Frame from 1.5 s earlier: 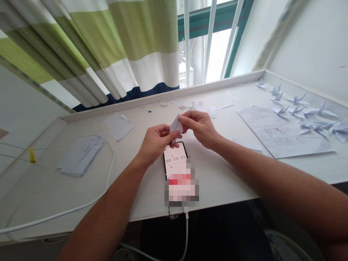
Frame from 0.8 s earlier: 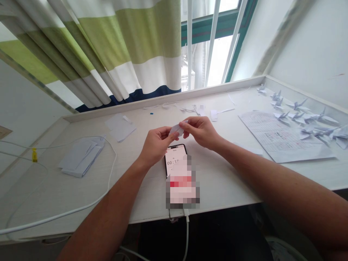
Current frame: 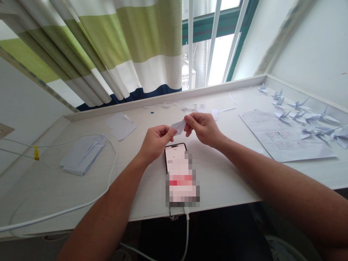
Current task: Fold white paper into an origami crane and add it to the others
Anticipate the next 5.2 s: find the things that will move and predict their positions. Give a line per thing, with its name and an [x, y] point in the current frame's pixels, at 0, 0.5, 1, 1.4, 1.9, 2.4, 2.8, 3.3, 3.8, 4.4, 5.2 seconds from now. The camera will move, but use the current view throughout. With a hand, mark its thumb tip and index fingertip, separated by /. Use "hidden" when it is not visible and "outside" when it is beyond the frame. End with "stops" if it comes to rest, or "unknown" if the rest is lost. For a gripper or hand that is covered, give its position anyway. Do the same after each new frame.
partly folded white origami paper: [179, 127] [178, 130] [179, 123] [180, 124] [180, 125] [175, 123] [173, 119] [173, 126] stops
left hand: [181, 128]/[177, 136] [181, 129]/[177, 136] [172, 121]/[174, 134] [175, 126]/[175, 133] [174, 124]/[174, 133] [168, 118]/[166, 124] [171, 119]/[173, 122] [175, 124]/[175, 129] [183, 132]/[177, 131] [178, 127]/[179, 128] [183, 132]/[178, 131]
right hand: [183, 115]/[186, 128] [178, 122]/[181, 128] [184, 113]/[187, 122] [185, 113]/[187, 121] [182, 116]/[185, 123] [181, 120]/[179, 120] [178, 123]/[180, 117] [176, 129]/[173, 122] [173, 127]/[180, 128] [176, 129]/[175, 124] [177, 128]/[174, 126]

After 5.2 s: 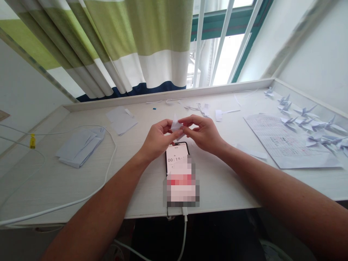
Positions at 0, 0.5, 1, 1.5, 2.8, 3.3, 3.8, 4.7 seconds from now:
left hand: [187, 131]/[181, 129] [180, 129]/[182, 126] [185, 126]/[182, 124] [180, 126]/[179, 123] [183, 123]/[182, 123] [180, 122]/[180, 121] [181, 125]/[185, 119] [178, 122]/[183, 119]
right hand: [180, 126]/[177, 123] [179, 127]/[176, 123] [179, 128]/[176, 121] [179, 129]/[175, 129] [177, 128]/[184, 129] [180, 125]/[182, 127] [180, 125]/[182, 123] [180, 125]/[183, 123]

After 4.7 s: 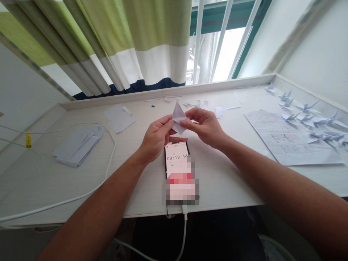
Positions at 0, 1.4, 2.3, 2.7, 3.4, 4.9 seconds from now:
partly folded white origami paper: [178, 118] [178, 120] [178, 124] [172, 123] [177, 119] [178, 124]
left hand: [177, 119]/[182, 117] [178, 116]/[182, 122] [181, 123]/[185, 123] [172, 115]/[178, 123] [178, 118]/[184, 115] [186, 125]/[184, 126]
right hand: [179, 122]/[182, 120] [179, 124]/[183, 122] [181, 120]/[186, 123] [176, 131]/[171, 130] [182, 124]/[179, 127] [180, 125]/[180, 122]

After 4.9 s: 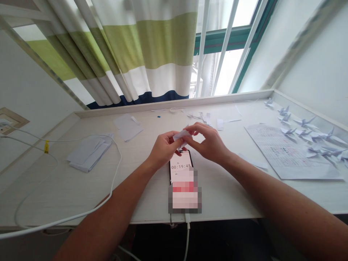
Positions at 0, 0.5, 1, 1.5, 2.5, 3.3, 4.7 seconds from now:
left hand: [190, 137]/[188, 137] [188, 135]/[186, 131] [184, 135]/[183, 134] [181, 136]/[182, 127] [182, 135]/[184, 134] [183, 133]/[182, 134] [185, 135]/[182, 134]

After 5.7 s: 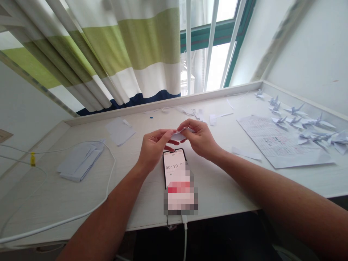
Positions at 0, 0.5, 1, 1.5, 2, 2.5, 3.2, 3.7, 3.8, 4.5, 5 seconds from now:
left hand: [174, 130]/[178, 131] [178, 133]/[177, 132] [178, 132]/[177, 136] [178, 134]/[178, 139] [179, 134]/[178, 137] [179, 136]/[178, 138] [178, 133]/[176, 136] [181, 136]/[178, 139] [181, 136]/[178, 138] [182, 138]/[180, 141] [179, 133]/[176, 136]

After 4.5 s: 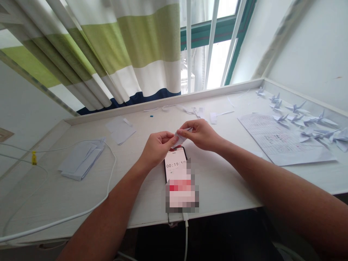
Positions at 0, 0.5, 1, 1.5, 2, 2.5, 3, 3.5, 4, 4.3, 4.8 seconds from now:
partly folded white origami paper: [181, 137] [180, 134] [177, 129] [179, 131] [181, 133] [178, 133] [176, 133] [175, 133] [174, 135] [175, 133] [177, 128]
left hand: [183, 136]/[180, 139] [180, 131]/[177, 134] [175, 128]/[170, 130] [183, 137]/[178, 128] [180, 131]/[178, 131] [177, 128]/[177, 130] [175, 128]/[174, 131] [172, 126]/[174, 126] [170, 126]/[170, 128] [170, 126]/[169, 126] [169, 124]/[166, 127]
right hand: [175, 132]/[178, 136] [183, 129]/[178, 124] [176, 129]/[178, 117] [179, 126]/[178, 117] [176, 128]/[177, 125] [174, 130]/[176, 129] [172, 131]/[175, 135] [173, 131]/[175, 134] [172, 133]/[173, 135] [173, 131]/[173, 132] [174, 130]/[177, 123]

